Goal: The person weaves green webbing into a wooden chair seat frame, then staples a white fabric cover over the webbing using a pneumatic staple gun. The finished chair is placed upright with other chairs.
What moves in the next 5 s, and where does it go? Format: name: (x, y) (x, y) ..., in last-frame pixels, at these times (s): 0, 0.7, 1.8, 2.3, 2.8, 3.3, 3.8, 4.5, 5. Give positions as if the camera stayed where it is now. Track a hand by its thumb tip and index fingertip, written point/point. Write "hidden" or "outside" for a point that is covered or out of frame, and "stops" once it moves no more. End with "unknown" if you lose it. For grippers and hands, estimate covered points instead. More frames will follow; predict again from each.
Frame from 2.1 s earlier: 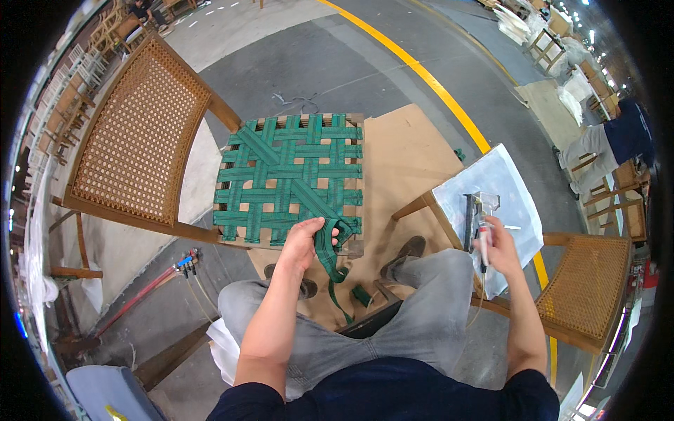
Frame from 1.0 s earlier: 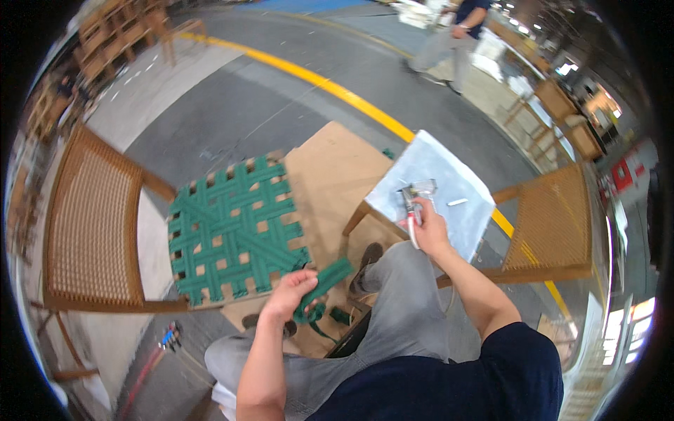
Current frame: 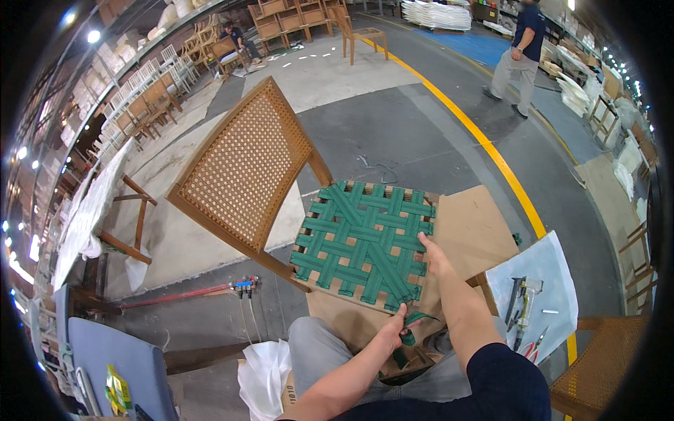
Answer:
wooden cane-back chair with green webbed seat: (339, 229) (374, 243) (377, 243) (386, 247) stops
long green webbing strap: (408, 333) (393, 363) (378, 352) (391, 375) (395, 313) (415, 310) (399, 296) (387, 283) (394, 296)
left hand: (405, 300)/(415, 308) (396, 335)/(393, 332) (359, 338)/(364, 337) (399, 353)/(404, 348) (375, 273)/(375, 258) (387, 278)/(376, 264) (385, 283)/(379, 277) (377, 267)/(375, 278) (360, 234)/(355, 238)
right hand: (419, 230)/(416, 235) (450, 280)/(446, 282) (449, 268)/(455, 272) (444, 302)/(454, 301) (397, 337)/(393, 338) (437, 339)/(438, 341) (394, 299)/(388, 299) (398, 261)/(377, 281) (393, 321)/(396, 310)

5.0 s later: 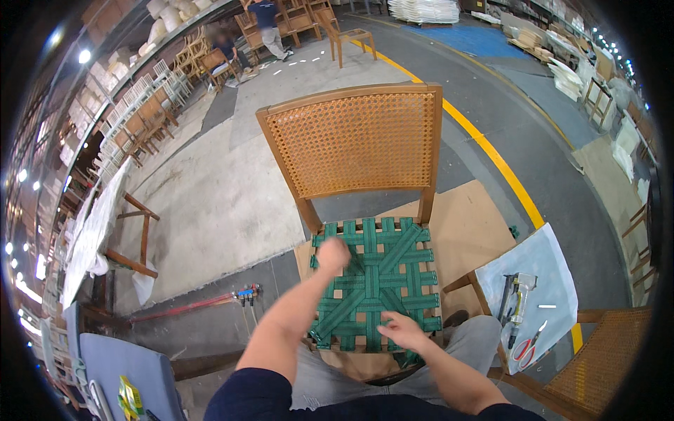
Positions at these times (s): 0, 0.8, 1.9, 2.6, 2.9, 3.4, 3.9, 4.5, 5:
pneumatic staple gun: (517, 299) (517, 299) (517, 299) (517, 299) (517, 299) (517, 299) (524, 301) (452, 237) (340, 229)
long green webbing strap: (381, 300) (332, 285) (324, 281) (339, 250) (339, 252) (345, 255) (352, 257) (343, 255) (339, 258)
left hand: (344, 242)/(340, 247) (335, 275)/(335, 271) (337, 276)/(329, 269) (326, 252)/(318, 241) (337, 258)/(329, 242) stops
right hand: (380, 325)/(384, 314) (349, 266)/(351, 261) (340, 267)/(338, 264) (336, 234)/(338, 233) (330, 233)/(331, 233) (351, 221)/(351, 219) (523, 302)/(532, 301) (443, 239)/(445, 225) (330, 229)/(339, 229)

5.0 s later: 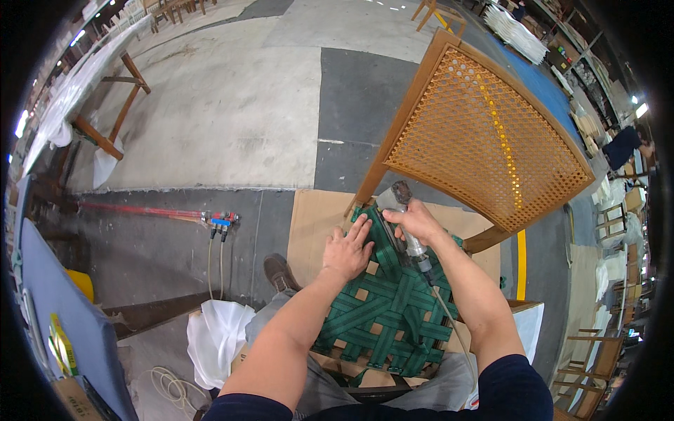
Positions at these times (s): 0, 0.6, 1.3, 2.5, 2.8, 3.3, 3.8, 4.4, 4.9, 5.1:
wooden cane-back chair with green webbed seat: (394, 272) (394, 272) (394, 272) (394, 272) (409, 254) (421, 238) (421, 237) (420, 241) (414, 244) (405, 237)
pneumatic staple gun: (402, 223) (398, 224) (392, 228) (516, 367) (505, 355) (516, 377) stops
long green webbing strap: (385, 258) (384, 261) (383, 263) (420, 337) (420, 337) (420, 337) (403, 347) (412, 356) (398, 331) (396, 343)
left hand: (370, 245)/(368, 221) (371, 243)/(369, 222) (369, 242)/(368, 229) (378, 311)/(378, 302) (375, 345)/(370, 345) (369, 307)/(370, 305) (367, 309)/(365, 303) (402, 340)/(410, 353) (366, 314)/(367, 316) (353, 297)/(352, 301)
right hand: (383, 213)/(389, 215) (376, 216)/(385, 221) (375, 221)/(382, 222) (520, 346)/(511, 347) (507, 335)/(501, 338) (491, 326)/(493, 320) (395, 312)/(399, 304) (416, 321)/(404, 326) (384, 314)/(375, 319) (385, 338)/(377, 342)

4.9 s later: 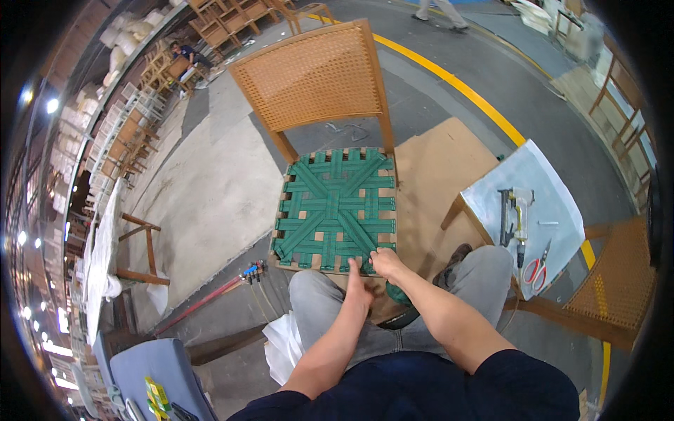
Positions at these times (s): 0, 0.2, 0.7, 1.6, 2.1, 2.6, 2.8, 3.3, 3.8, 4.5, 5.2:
pneumatic staple gun: (516, 215) (516, 215) (516, 215) (516, 215) (516, 215) (514, 204) (474, 202) (369, 265) (375, 264) (376, 256) (383, 263)
long green webbing strap: (366, 248) (373, 259) (389, 264) (383, 262) (396, 276) (398, 269) (396, 271) (399, 270) (399, 268) (397, 272) (371, 270)
left hand: (351, 255)/(368, 261) (340, 251)/(355, 259) (346, 253)/(361, 268) (409, 270)/(409, 285) (397, 277)/(387, 295) (411, 277)/(404, 295) (409, 280)/(403, 295) (415, 279)/(412, 290) (416, 280)/(415, 291) (413, 275)/(410, 289) (374, 238)/(384, 243)
right hand: (369, 249)/(367, 257) (382, 266)/(384, 274) (404, 284)/(411, 294) (403, 286)/(407, 292) (418, 246)/(421, 242) (524, 205)/(526, 199) (489, 201)/(493, 195) (396, 265)/(406, 264) (397, 266)/(407, 263) (398, 250)/(406, 249) (393, 260)/(402, 256)

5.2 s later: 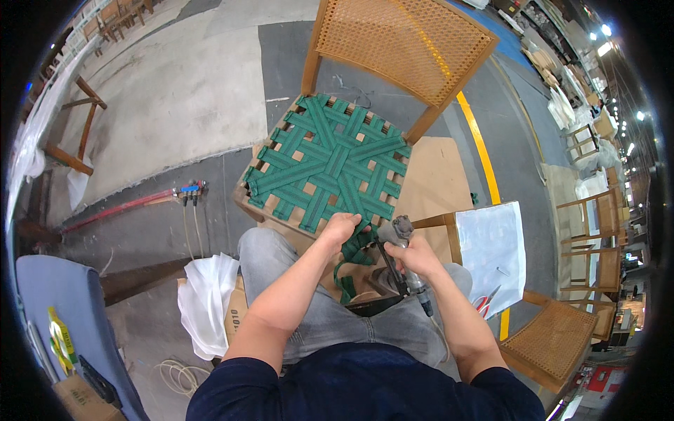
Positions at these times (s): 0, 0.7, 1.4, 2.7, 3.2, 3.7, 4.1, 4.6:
wooden cane-back chair with green webbed seat: (345, 142) (345, 142) (345, 142) (345, 142) (345, 142) (345, 142) (345, 140) (362, 169)
red-handled scissors: (485, 302) (485, 302) (485, 302) (501, 297) (405, 246) (444, 247) (496, 296) hidden
pneumatic staple gun: (400, 253) (391, 250) (500, 241) (483, 248) stops
long green webbing strap: (356, 248) (355, 248) (351, 260) (345, 258) (356, 259) (369, 260) (351, 288) (351, 288)
left hand: (360, 213)/(367, 222) (359, 215)/(368, 224) (362, 233)/(365, 241) (352, 226)/(356, 236) (363, 224)/(364, 233) (367, 253)/(370, 261) (317, 210)/(322, 219) (400, 264)/(400, 269)
right hand: (384, 247)/(389, 246) (376, 251)/(380, 247) (495, 229)/(492, 233) (486, 295)/(489, 289) (396, 256)/(395, 236) (426, 241)/(433, 225) (488, 292)/(497, 294) (485, 244)/(488, 239)

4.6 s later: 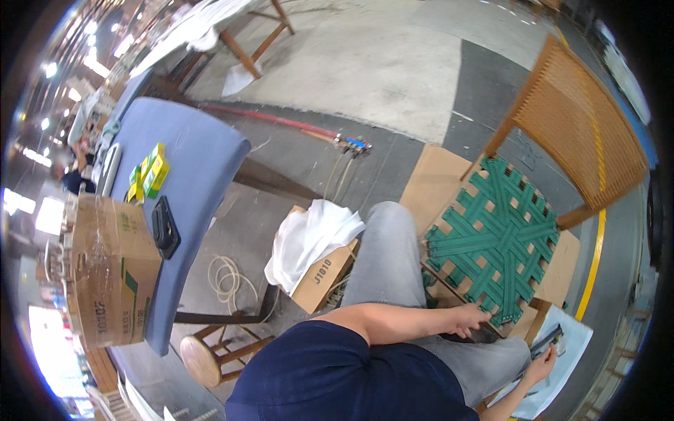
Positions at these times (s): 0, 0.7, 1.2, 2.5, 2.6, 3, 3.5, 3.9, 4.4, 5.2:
white fabric sheet: (310, 242) (306, 231) (308, 219) (605, 203) (590, 154) (603, 156) (610, 212) (547, 219) (518, 237) (511, 251)
left hand: (491, 313)/(484, 318) (342, 221)/(338, 217) (265, 185)/(269, 189) unknown
right hand: (550, 345)/(554, 342) (532, 305)/(530, 315) (497, 288)/(497, 292) (453, 215)/(431, 157) (443, 205)/(427, 166) (594, 182)/(595, 174) (621, 257)/(622, 253) (542, 285)/(542, 280) (509, 314)/(509, 311) (543, 356)/(545, 363)

